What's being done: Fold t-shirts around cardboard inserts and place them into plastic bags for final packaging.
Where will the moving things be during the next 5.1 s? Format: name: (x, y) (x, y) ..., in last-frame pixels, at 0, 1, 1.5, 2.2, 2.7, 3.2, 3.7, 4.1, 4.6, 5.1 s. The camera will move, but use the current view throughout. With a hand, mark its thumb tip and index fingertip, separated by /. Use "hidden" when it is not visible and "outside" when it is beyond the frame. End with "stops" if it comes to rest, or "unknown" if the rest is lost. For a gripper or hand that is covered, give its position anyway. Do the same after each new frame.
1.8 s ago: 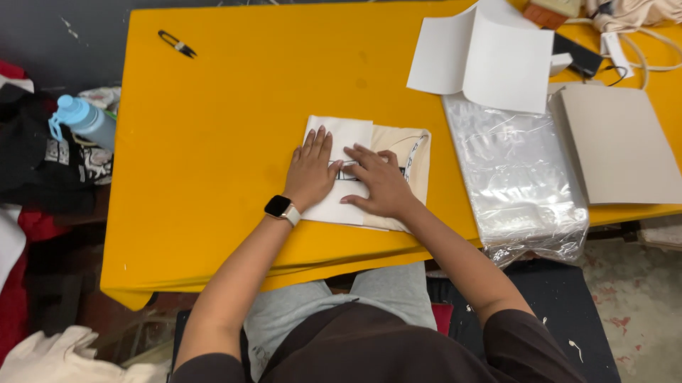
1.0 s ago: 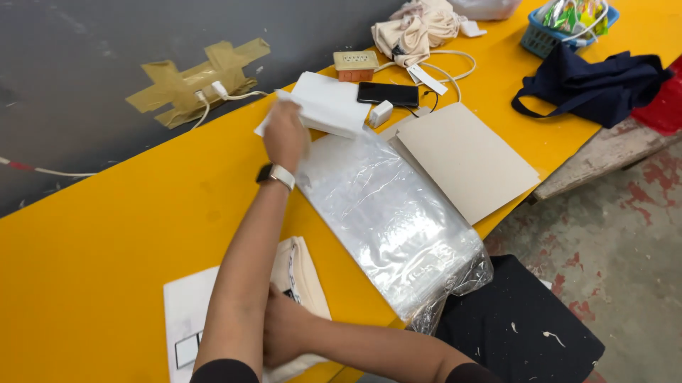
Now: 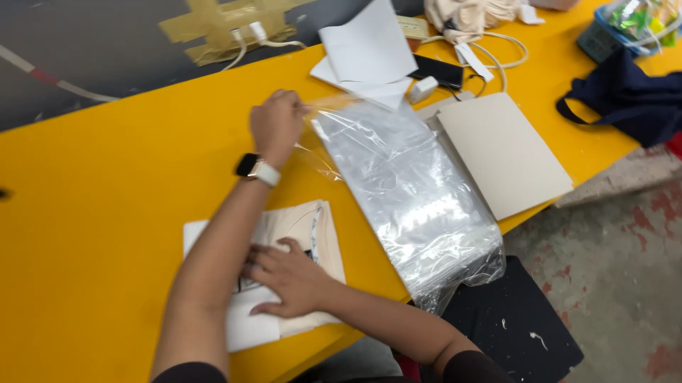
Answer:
folded cream t-shirt with white paper wrap: (266, 271) (251, 288) (267, 274) (264, 277) (255, 271) (267, 291) (260, 290) (261, 279) (268, 267) (254, 285)
clear plastic bag: (384, 176) (54, 201) (46, 221) (89, 219) (94, 244) (104, 222) (121, 227) (133, 232) (137, 255) (143, 274)
left hand: (298, 110)/(296, 114) (141, 223)/(136, 212) (114, 255)/(110, 238) (184, 230)/(185, 204) (184, 279)/(182, 235) (169, 231)/(172, 215) (200, 289)/(217, 246) (133, 327)/(138, 320) (160, 366)/(166, 356) (212, 357)/(212, 348)
right hand: (251, 312)/(246, 274) (220, 265)/(221, 251) (231, 242)/(242, 215) (232, 228)/(233, 214) (229, 219)/(212, 185) (242, 243)/(228, 194) (235, 237)/(218, 212) (242, 229)/(234, 209) (251, 218)/(245, 203) (255, 220)/(247, 184)

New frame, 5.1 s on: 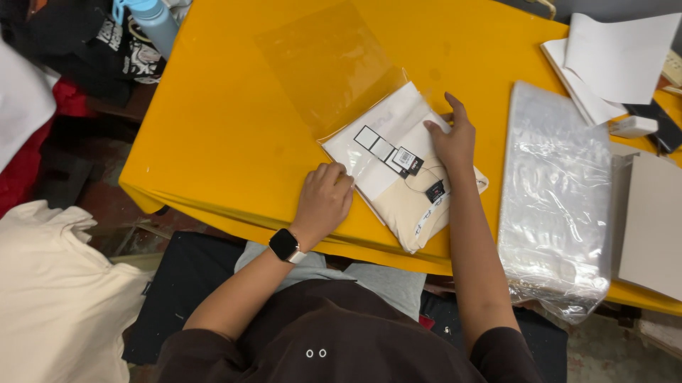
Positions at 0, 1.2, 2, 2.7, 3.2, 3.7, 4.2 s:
folded cream t-shirt with white paper wrap: (401, 165) (420, 165) (367, 120) (346, 179) (357, 174) (418, 24) (379, 92)
clear plastic bag: (343, 98) (393, 109) (360, 114) (357, 167) (362, 163) (422, 16) (375, 122)
left hand: (349, 186)/(352, 181) (399, 197)/(414, 189) (402, 231)/(420, 212) (347, 120)/(326, 106) (320, 81)/(322, 76) outside (312, 144)/(319, 125)
right hand: (428, 122)/(449, 91) (449, 240)/(454, 168) (428, 159)/(442, 158) (435, 207)/(437, 192) (457, 124)/(443, 120) (511, 28)/(514, 47) (442, 173)/(443, 157)

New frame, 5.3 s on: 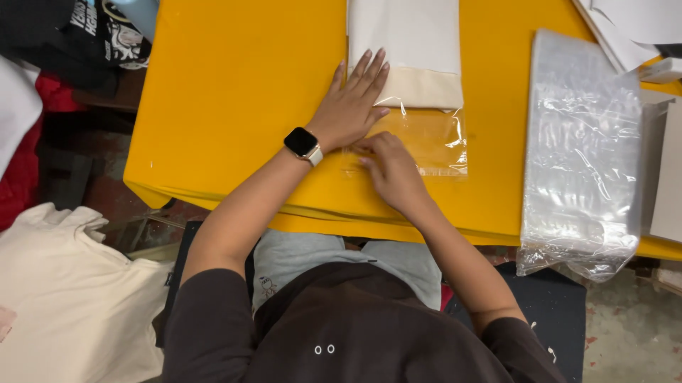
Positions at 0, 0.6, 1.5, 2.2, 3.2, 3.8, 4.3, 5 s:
folded cream t-shirt with white paper wrap: (405, 51) (402, 54) (409, 38) (403, 107) (400, 109) (401, 100) (403, 102) (399, 109)
clear plastic bag: (405, 80) (402, 84) (408, 75) (401, 133) (400, 113) (401, 104) (401, 105) (399, 113)
left hand: (385, 110)/(388, 67) (380, 115)/(383, 75) (375, 120)/(385, 85) (355, 206)/(373, 180) (341, 135)/(344, 139) (337, 111)/(315, 88) (402, 124)/(398, 85) (403, 139)/(402, 69)
right hand: (362, 163)/(355, 155) (347, 171)/(346, 175) (469, 134)/(456, 107) (459, 201)/(445, 189) (472, 133)/(460, 144) (459, 126)/(457, 137) (461, 105)/(460, 111) (414, 82)/(407, 50)

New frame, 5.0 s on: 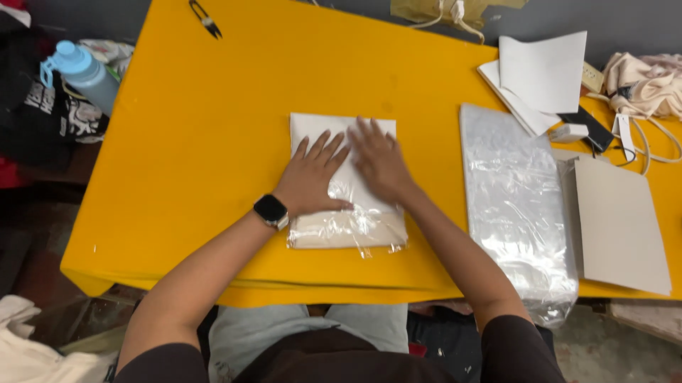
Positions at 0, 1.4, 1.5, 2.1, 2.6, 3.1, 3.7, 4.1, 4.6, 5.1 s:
left hand: (353, 209)/(347, 147) (341, 210)/(339, 183) (342, 211)/(340, 181) (342, 214)/(339, 183) (341, 214)/(339, 182) (340, 215)/(330, 182) (326, 191)/(323, 170) (325, 182)/(322, 175) (301, 182)/(300, 182) (287, 166)/(283, 169)
right hand: (358, 158)/(350, 132) (402, 207)/(410, 207) (418, 189)/(418, 195) (420, 187)/(418, 189) (408, 179)/(409, 180) (398, 173)/(404, 177) (381, 173)/(380, 166) (365, 178)/(362, 172) (359, 178)/(362, 174) (357, 177)/(361, 172)

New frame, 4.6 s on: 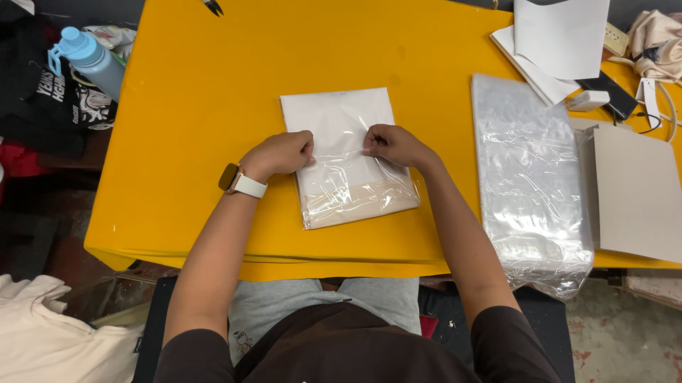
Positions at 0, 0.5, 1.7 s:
left hand: (307, 158)/(305, 158) (292, 142)/(288, 146) (291, 145)/(295, 132)
right hand: (365, 153)/(367, 149) (362, 152)/(367, 147) (397, 141)/(397, 105)

